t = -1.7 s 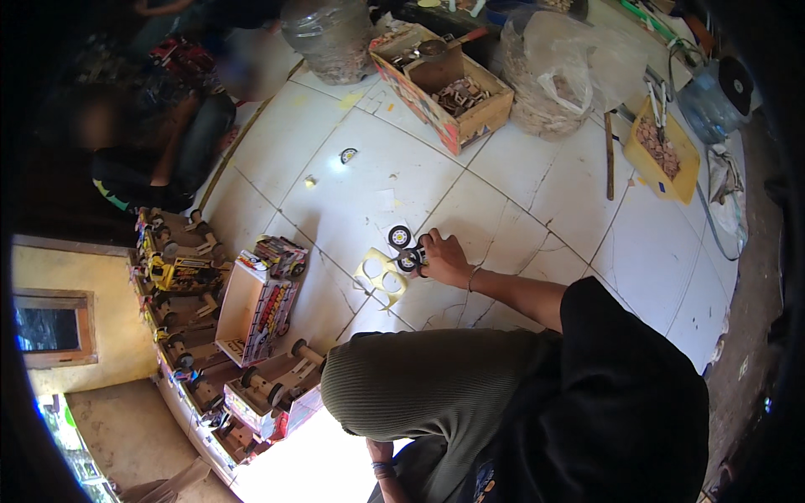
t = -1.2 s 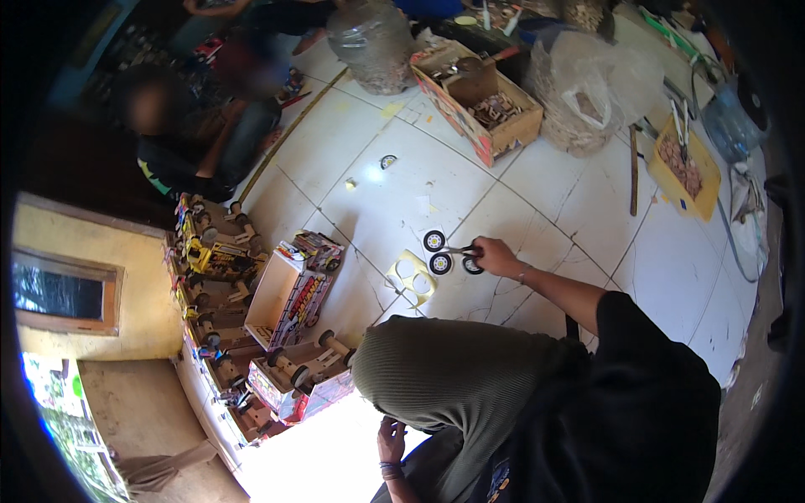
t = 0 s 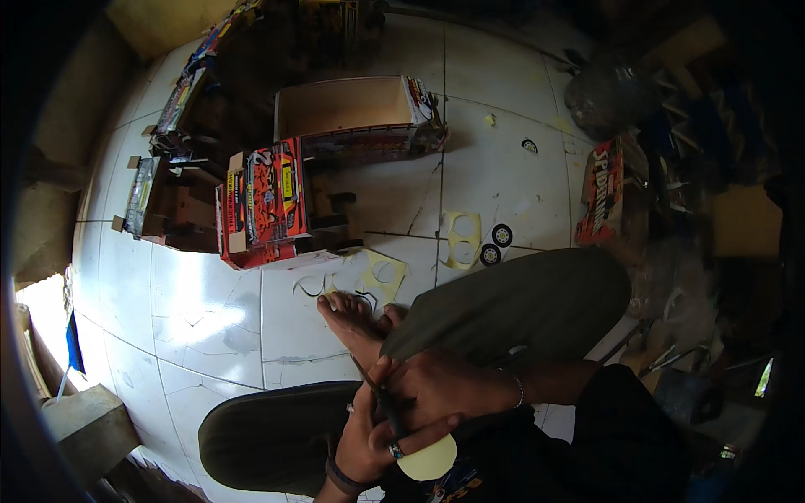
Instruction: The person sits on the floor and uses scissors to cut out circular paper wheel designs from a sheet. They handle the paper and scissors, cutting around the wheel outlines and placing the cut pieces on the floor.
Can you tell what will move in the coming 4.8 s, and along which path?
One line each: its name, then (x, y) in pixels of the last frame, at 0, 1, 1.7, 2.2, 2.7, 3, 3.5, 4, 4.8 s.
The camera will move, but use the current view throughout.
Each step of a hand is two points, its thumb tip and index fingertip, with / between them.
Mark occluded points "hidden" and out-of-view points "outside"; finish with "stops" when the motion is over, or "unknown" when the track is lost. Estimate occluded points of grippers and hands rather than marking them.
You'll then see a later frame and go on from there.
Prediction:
black-handled scissors: (382, 400) (345, 312) (338, 326) (348, 332) (344, 325) (347, 322) (348, 321) (349, 319) (387, 321)
round paper wheel cutout: (426, 454) (225, 323) (268, 307) (276, 310) (280, 313) (282, 315) (287, 317) (290, 323) (331, 326)
left hand: (436, 432)/(395, 361) (253, 343)/(247, 303) (273, 313)/(264, 302) (283, 318)/(275, 312) (290, 325)/(276, 314) (290, 327)/(281, 312) (297, 330)/(285, 314) (300, 337)/(290, 324) (338, 348)/(325, 329)
right hand: (382, 435)/(393, 407) (341, 363)/(325, 323) (339, 362)/(332, 323) (346, 354)/(336, 334) (337, 367)/(338, 338) (340, 363)/(339, 335) (337, 364)/(333, 330) (340, 370)/(332, 325) (382, 371)/(390, 342)

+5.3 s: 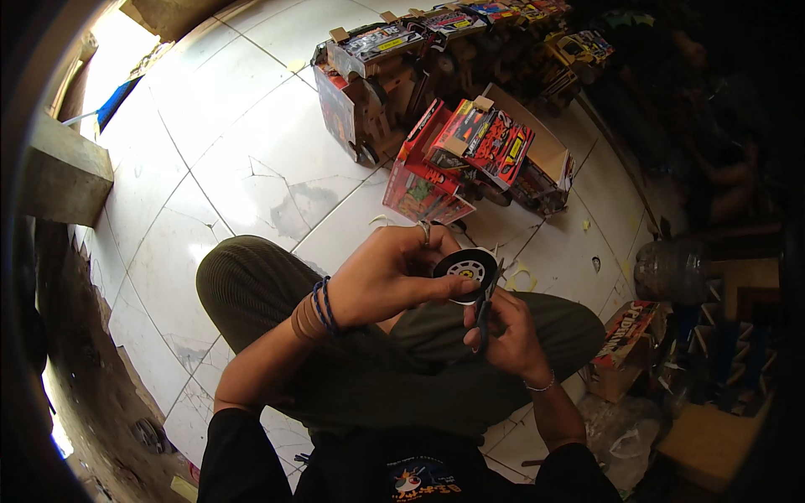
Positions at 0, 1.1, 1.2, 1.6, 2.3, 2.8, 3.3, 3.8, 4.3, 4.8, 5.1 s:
black-handled scissors: (487, 303) (487, 323) (487, 323) (486, 332) (467, 288) (472, 299) (474, 303) (478, 303) (480, 308) (482, 315) (482, 318)
round paper wheel cutout: (465, 274) (458, 300) (456, 302) (453, 309) (463, 242) (471, 254) (471, 258) (473, 264) (469, 273) (464, 282) (462, 288)
left hand: (462, 291)/(458, 277) (460, 314)/(453, 300) (457, 315)/(451, 302) (449, 323)/(447, 307) (462, 254)/(466, 255) (472, 266)/(468, 270) (472, 270)/(461, 276) (476, 278)/(465, 279) (468, 286)/(454, 283) (464, 296)/(442, 289) (464, 302)/(437, 295)
right hand: (454, 336)/(473, 318) (465, 360)/(486, 331) (467, 361)/(487, 332) (472, 367)/(488, 343) (423, 316)/(440, 299) (432, 324)/(448, 307) (442, 322)/(455, 311) (441, 327)/(456, 315) (444, 333)/(462, 321) (450, 345)/(472, 332) (449, 350)/(474, 335)

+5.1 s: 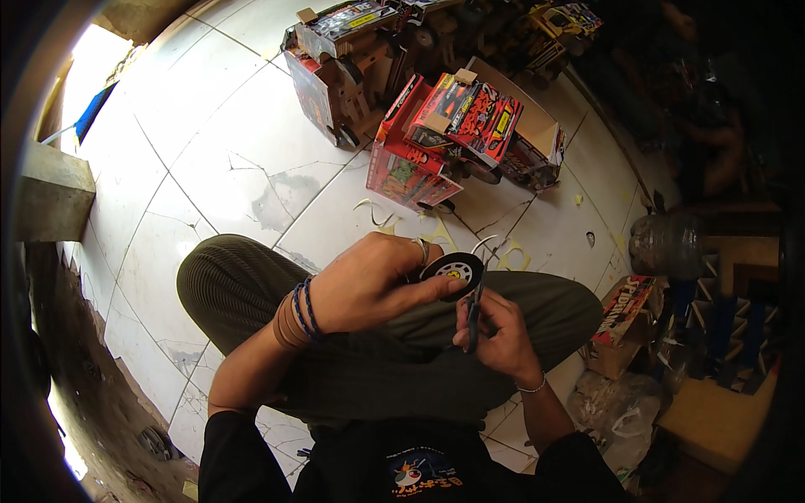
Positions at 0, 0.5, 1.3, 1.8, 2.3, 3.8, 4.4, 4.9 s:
black-handled scissors: (475, 303) (476, 312) (472, 322) (471, 326) (470, 289) (480, 295) (480, 300) (480, 305)
round paper wheel cutout: (452, 275) (448, 288) (442, 305) (438, 310) (466, 242) (464, 263) (463, 270) (459, 277)
left hand: (455, 291)/(425, 284) (448, 302)/(411, 295) (438, 319)/(405, 300) (437, 323)/(397, 305) (471, 265)/(462, 272) (459, 279)/(451, 272) (462, 287)/(429, 284) (457, 297)/(421, 290)
right hand: (442, 339)/(467, 322) (451, 348)/(472, 325) (456, 358)/(479, 332) (460, 358)/(485, 336) (433, 313)/(442, 299) (443, 323)/(462, 312) (449, 330)/(469, 319) (451, 339)/(474, 324)

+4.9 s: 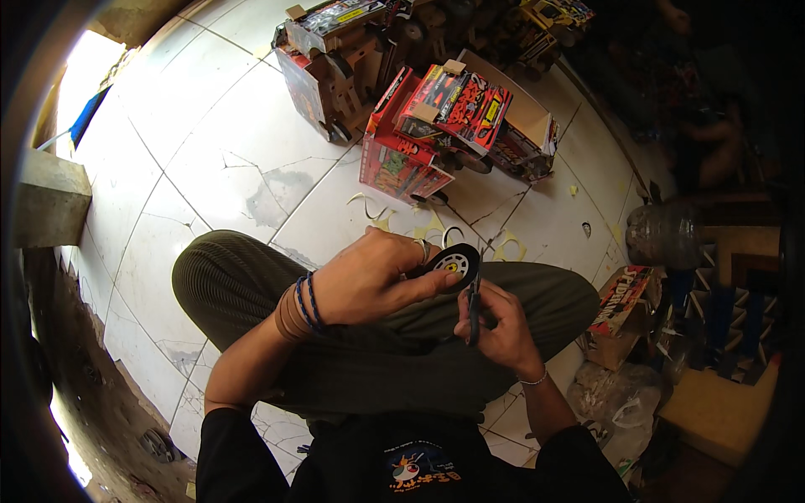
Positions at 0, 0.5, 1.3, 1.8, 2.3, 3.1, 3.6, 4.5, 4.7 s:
black-handled scissors: (474, 296) (472, 302) (469, 313) (474, 306) (467, 288) (471, 293) (473, 296) (501, 257) (499, 242)
round paper wheel cutout: (452, 267) (447, 277) (440, 299) (447, 282) (454, 248) (453, 260) (452, 266) (445, 252) (441, 247)
left hand: (450, 286)/(414, 280) (443, 296)/(406, 292) (430, 316)/(389, 301) (435, 303)/(395, 288) (456, 265)/(440, 270) (452, 279)/(420, 279) (452, 284)/(407, 282) (443, 272)/(432, 275) (442, 262)/(431, 272)
right hand: (446, 330)/(469, 315) (446, 342)/(470, 316) (454, 352)/(478, 326) (452, 340)/(475, 322) (435, 316)/(450, 306) (440, 322)/(458, 310) (443, 326)/(464, 315) (472, 273)/(493, 242) (467, 260)/(489, 233)

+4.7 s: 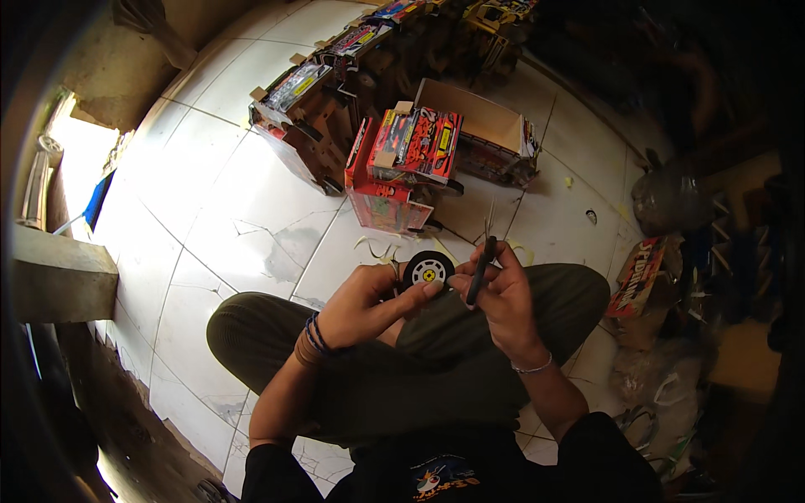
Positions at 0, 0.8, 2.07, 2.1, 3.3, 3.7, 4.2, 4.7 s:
black-handled scissors: (484, 257) (505, 244) (581, 300) (579, 308) (534, 270) (640, 243) (482, 247) (472, 311)
round paper wheel cutout: (429, 274) (458, 271) hidden hidden hidden hidden hidden hidden
paper sheet with two printed wheels: hidden hidden hidden hidden (525, 276) (623, 229) (423, 268) (406, 248)
left hand: (431, 288)/(427, 298) (437, 277)/(435, 282) (397, 332)/(403, 310) (395, 331)/(401, 311) (374, 311)/(370, 292) (430, 301)/(432, 287) (420, 258)/(416, 236) (392, 249)/(381, 220)
right hand: (457, 281)/(474, 250) (488, 266)/(495, 241) (566, 296)/(580, 306) (565, 303)/(579, 313) (523, 278)/(544, 274) (616, 244)/(637, 237) (452, 274)/(467, 240) (445, 332)/(444, 307)

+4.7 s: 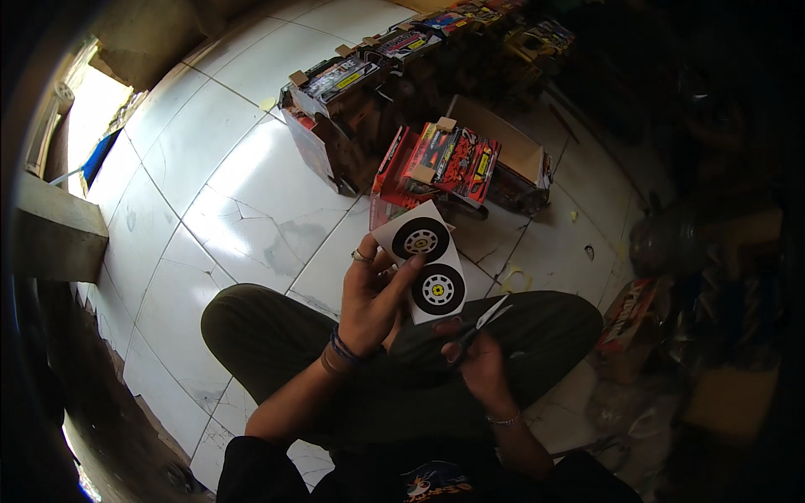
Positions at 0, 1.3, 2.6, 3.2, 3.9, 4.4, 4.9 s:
black-handled scissors: (475, 331) (505, 287) (453, 310) (456, 310) (460, 309) (466, 310) (472, 312)
paper sheet with two printed wheels: (428, 264) (419, 263) (420, 272) (424, 276) (427, 279) (430, 281) (433, 284)
left hand: (415, 263)/(406, 232) (432, 272)/(429, 245) (439, 290)/(416, 235) (443, 296)/(421, 239) (445, 299)/(428, 242) (450, 303)/(433, 245) (452, 307)/(439, 248)
right hand: (447, 348)/(448, 323) (472, 302)/(472, 294) (423, 334)/(430, 321) (426, 333)/(432, 317) (431, 332)/(436, 319) (443, 331)/(447, 322) (449, 332)/(453, 321)

